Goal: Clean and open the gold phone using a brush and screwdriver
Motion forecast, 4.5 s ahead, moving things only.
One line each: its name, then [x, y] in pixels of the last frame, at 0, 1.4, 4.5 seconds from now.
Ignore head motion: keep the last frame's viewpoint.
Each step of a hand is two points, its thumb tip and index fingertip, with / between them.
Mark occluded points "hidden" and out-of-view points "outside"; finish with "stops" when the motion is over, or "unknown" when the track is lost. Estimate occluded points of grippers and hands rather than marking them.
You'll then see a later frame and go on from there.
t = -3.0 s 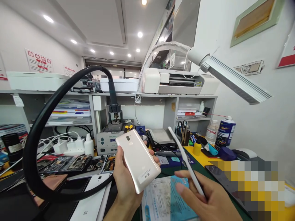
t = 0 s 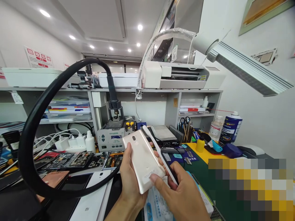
left hand: [134, 143]/[151, 142] [138, 144]/[157, 147] [135, 148]/[150, 152]
right hand: [154, 172]/[163, 179] [148, 184]/[162, 184] unknown

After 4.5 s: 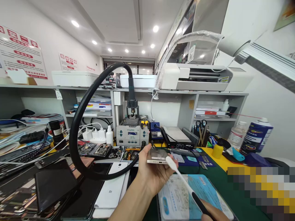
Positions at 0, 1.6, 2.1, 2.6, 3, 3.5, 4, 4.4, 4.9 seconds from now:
gold smartphone: [157, 157] [168, 166] [169, 171] [166, 167] stops
white and black toothbrush: hidden [197, 176] [190, 167] [202, 177] [204, 177] [194, 173] [196, 173] [189, 166] [188, 165]
left hand: [152, 145]/[167, 150] [164, 149]/[179, 167] [163, 149]/[179, 169] [163, 149]/[177, 169] [161, 147]/[175, 167] [161, 146]/[173, 166] [162, 147]/[176, 167] stops

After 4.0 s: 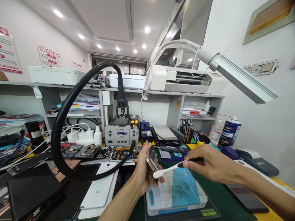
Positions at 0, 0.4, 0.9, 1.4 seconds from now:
white and black toothbrush: [178, 165] [172, 160] [171, 158] [182, 161]
right hand: [184, 165]/[191, 171] [179, 159]/[185, 168] [179, 156]/[179, 161] [188, 163]/[199, 173]

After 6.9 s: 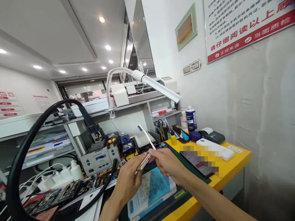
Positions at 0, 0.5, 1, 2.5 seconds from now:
gold smartphone: [144, 163] [136, 168] [126, 165] [112, 165]
white and black toothbrush: [149, 139] [170, 152] [170, 162] [163, 157]
left hand: [144, 166]/[149, 154] [138, 167]/[144, 158] [132, 164]/[133, 157] [112, 159]/[112, 158]
right hand: [150, 148]/[153, 161] [176, 157]/[180, 171] [178, 164]/[183, 172] [171, 160]/[170, 160]

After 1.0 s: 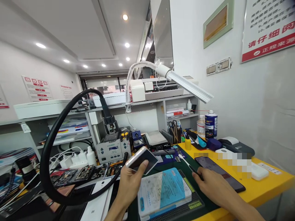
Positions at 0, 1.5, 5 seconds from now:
gold smartphone: [142, 161] [126, 159] [150, 172]
white and black toothbrush: [191, 168] [182, 161] [166, 157]
blue aerosol spray can: [211, 125] [211, 125] [246, 185]
left hand: [147, 161]/[149, 154] [127, 152]/[127, 152] [159, 171]/[159, 174]
right hand: [194, 171]/[200, 182] [185, 165]/[184, 165] [231, 151]/[237, 134]

